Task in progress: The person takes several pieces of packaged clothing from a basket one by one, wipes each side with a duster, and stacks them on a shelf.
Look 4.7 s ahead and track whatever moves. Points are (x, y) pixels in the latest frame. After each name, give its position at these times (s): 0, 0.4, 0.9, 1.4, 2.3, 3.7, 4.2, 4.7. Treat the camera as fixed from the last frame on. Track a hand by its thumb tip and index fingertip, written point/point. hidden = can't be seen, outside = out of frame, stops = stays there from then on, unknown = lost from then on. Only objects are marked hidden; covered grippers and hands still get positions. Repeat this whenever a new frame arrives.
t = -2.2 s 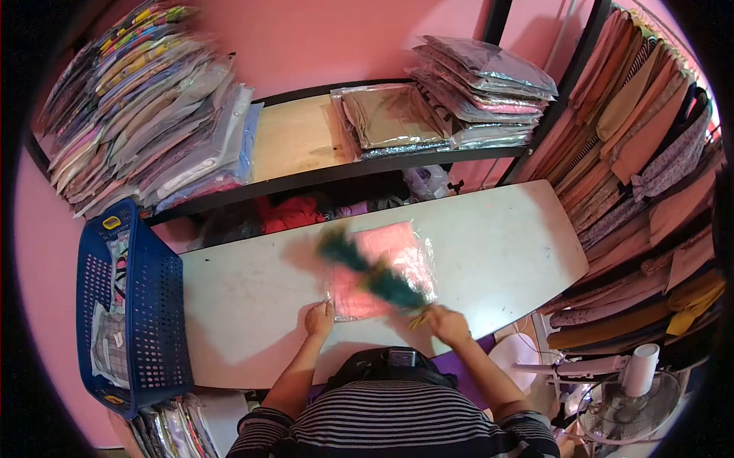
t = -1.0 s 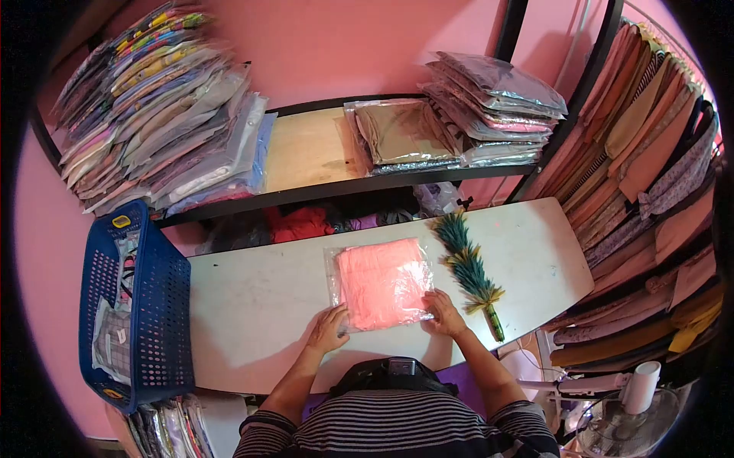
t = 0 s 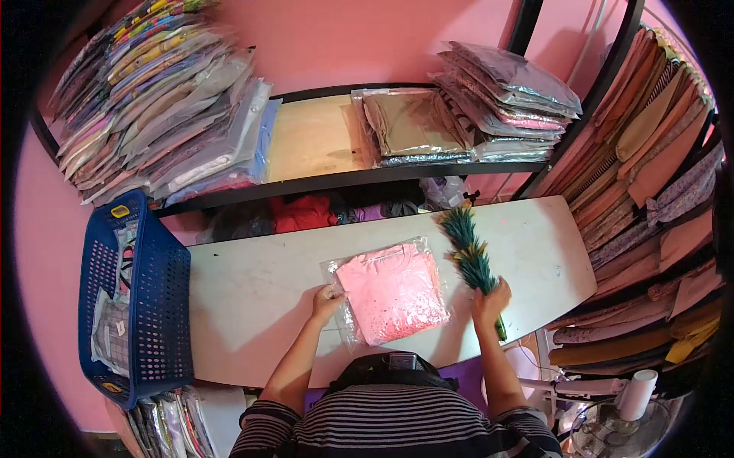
green feather duster: (475, 268) (424, 269) (424, 289) (431, 281) (475, 287) stops
pink garment in clear bag: (390, 293) (384, 296) (382, 294) (384, 293) (390, 289) (418, 116) (422, 114) (415, 118)
left hand: (346, 292)/(339, 284) (348, 294)/(343, 293) (347, 294)/(343, 293) (346, 294)/(342, 291) (355, 292)/(351, 294) (364, 98)/(364, 103) (414, 103)/(406, 88) (413, 118)/(408, 101)
right hand: (482, 287)/(500, 277) (452, 321)/(455, 316) (454, 333)/(459, 333) (453, 325)/(457, 326) (426, 311)/(432, 304) (466, 140)/(471, 143) (428, 99)/(438, 84) unknown

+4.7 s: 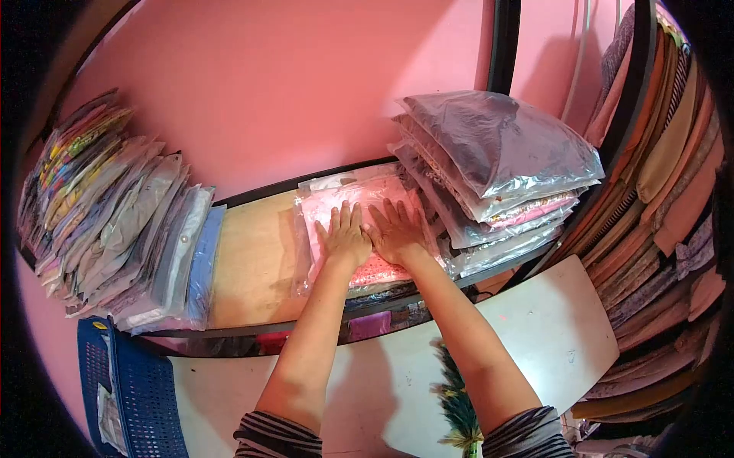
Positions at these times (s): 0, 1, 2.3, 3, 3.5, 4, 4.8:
teal and pink plaid garment in ZARA bag: (113, 376) (113, 376) (113, 376) (113, 376) (114, 372) (83, 377) outside
left hand: (362, 230)/(354, 204) (348, 234)/(335, 211) outside/(257, 451) (124, 417)/(124, 415) (125, 389)/(129, 389) unknown

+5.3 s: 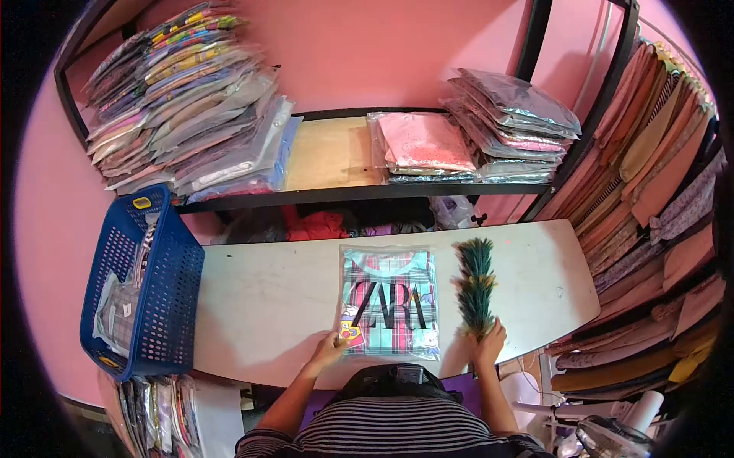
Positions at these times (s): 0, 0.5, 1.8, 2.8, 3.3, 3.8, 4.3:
green feather duster: (476, 300) (391, 345) (486, 288) (433, 278) (443, 287) (492, 280) (506, 281)
teal and pink plaid garment in ZARA bag: (389, 302) (387, 300) (380, 268) (412, 302) (413, 303) (415, 304) (438, 268)
left hand: (351, 344)/(343, 339) (344, 358)/(334, 365) (388, 289)/(383, 260) (360, 349)/(357, 344) (366, 367)/(358, 358) (381, 323)/(370, 320) (457, 293)/(442, 254)
right hand: (477, 334)/(495, 318) (439, 345)/(435, 341) (487, 313)/(479, 328) (462, 314)/(463, 311) (471, 323)/(474, 320) (497, 310)/(495, 315) (506, 306)/(503, 318)

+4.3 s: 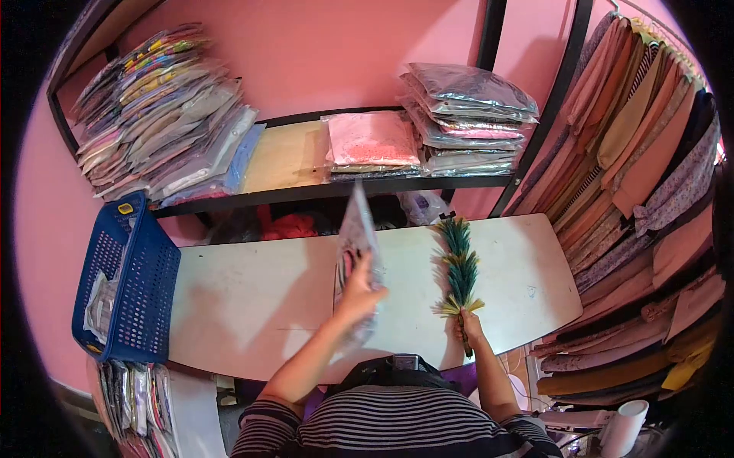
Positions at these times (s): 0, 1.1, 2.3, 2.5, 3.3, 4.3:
green feather duster: (459, 279) (377, 340) (466, 280) stops
teal and pink plaid garment in ZARA bag: (358, 263) (377, 294) (371, 285) (366, 253) (373, 293) (375, 292)
left hand: (384, 290)/(368, 249) (327, 349)/(323, 341) (316, 272)/(328, 276) (298, 257)/(309, 268) (330, 294)/(320, 286) (333, 329)/(326, 321)
right hand: (463, 306)/(460, 319) (425, 345)/(427, 338) (427, 258)/(427, 262) (438, 246)/(436, 251) (435, 278)/(444, 265) (479, 320)/(483, 313)

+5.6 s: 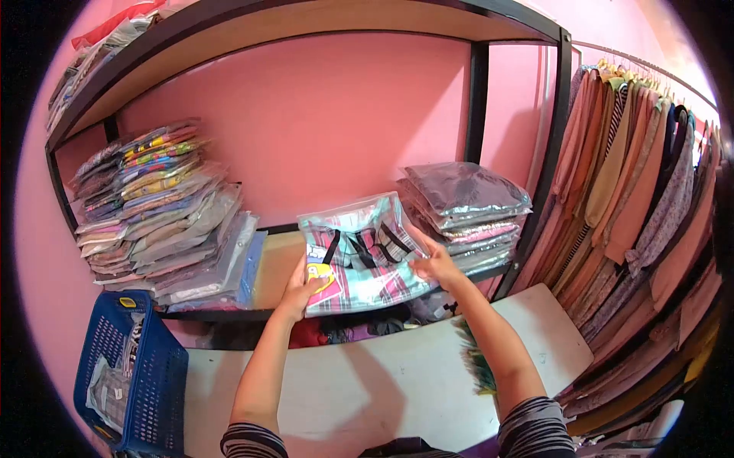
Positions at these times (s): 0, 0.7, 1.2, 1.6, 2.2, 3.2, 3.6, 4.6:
teal and pink plaid garment in ZARA bag: (360, 255) (370, 248) (370, 246) stops
grey checked garment in white-backed bag: (109, 392) (109, 392) (109, 392) (109, 392) (109, 392) (109, 392) (114, 401) (92, 373)
left hand: (327, 280)/(318, 251) (339, 262)/(319, 255) (370, 248)/(356, 230) (366, 254)/(355, 241) (331, 435)/(309, 420) (164, 417)/(162, 407) (131, 412)/(124, 403) (73, 377)/(68, 367)
right hand: (415, 267)/(409, 229) (413, 255)/(414, 249) (381, 242)/(391, 229) (388, 242)/(403, 234) (445, 408)/(453, 389) (355, 433)/(366, 413) stops

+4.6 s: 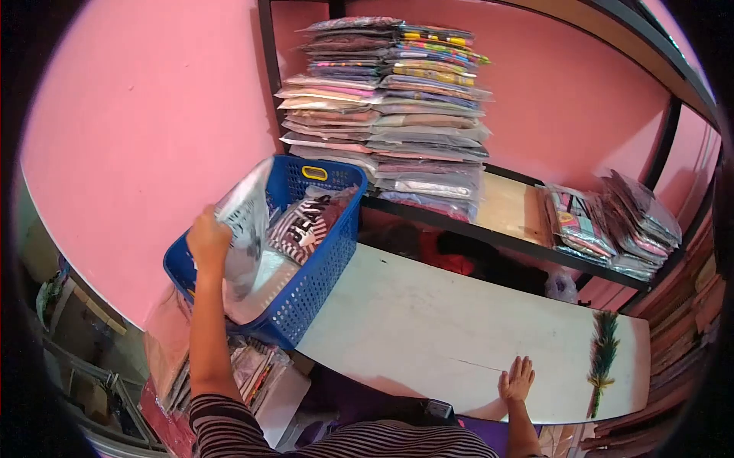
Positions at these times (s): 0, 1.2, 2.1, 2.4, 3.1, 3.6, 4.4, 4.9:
green feather duster: (601, 363) (601, 363) (527, 353) (548, 331) (588, 349) (588, 350) (517, 358) (587, 355)
grey checked garment in white-backed bag: (243, 229) (534, 344) (525, 347) (523, 351) (530, 347) (555, 326) (525, 348) (525, 350)
left hand: (215, 226)/(213, 212) (502, 378)/(511, 355) (481, 381)/(470, 389) (478, 383)/(469, 389) (510, 353)/(504, 341) (569, 359)/(574, 343) (479, 376)/(477, 372) (497, 354)/(491, 340)
right hand: (505, 373)/(521, 359) (545, 368)/(550, 360) (564, 383)/(564, 379) (567, 363)/(571, 364) (592, 372)/(580, 384) (593, 373)/(581, 383) (546, 387)/(548, 384) (586, 381)/(575, 390)

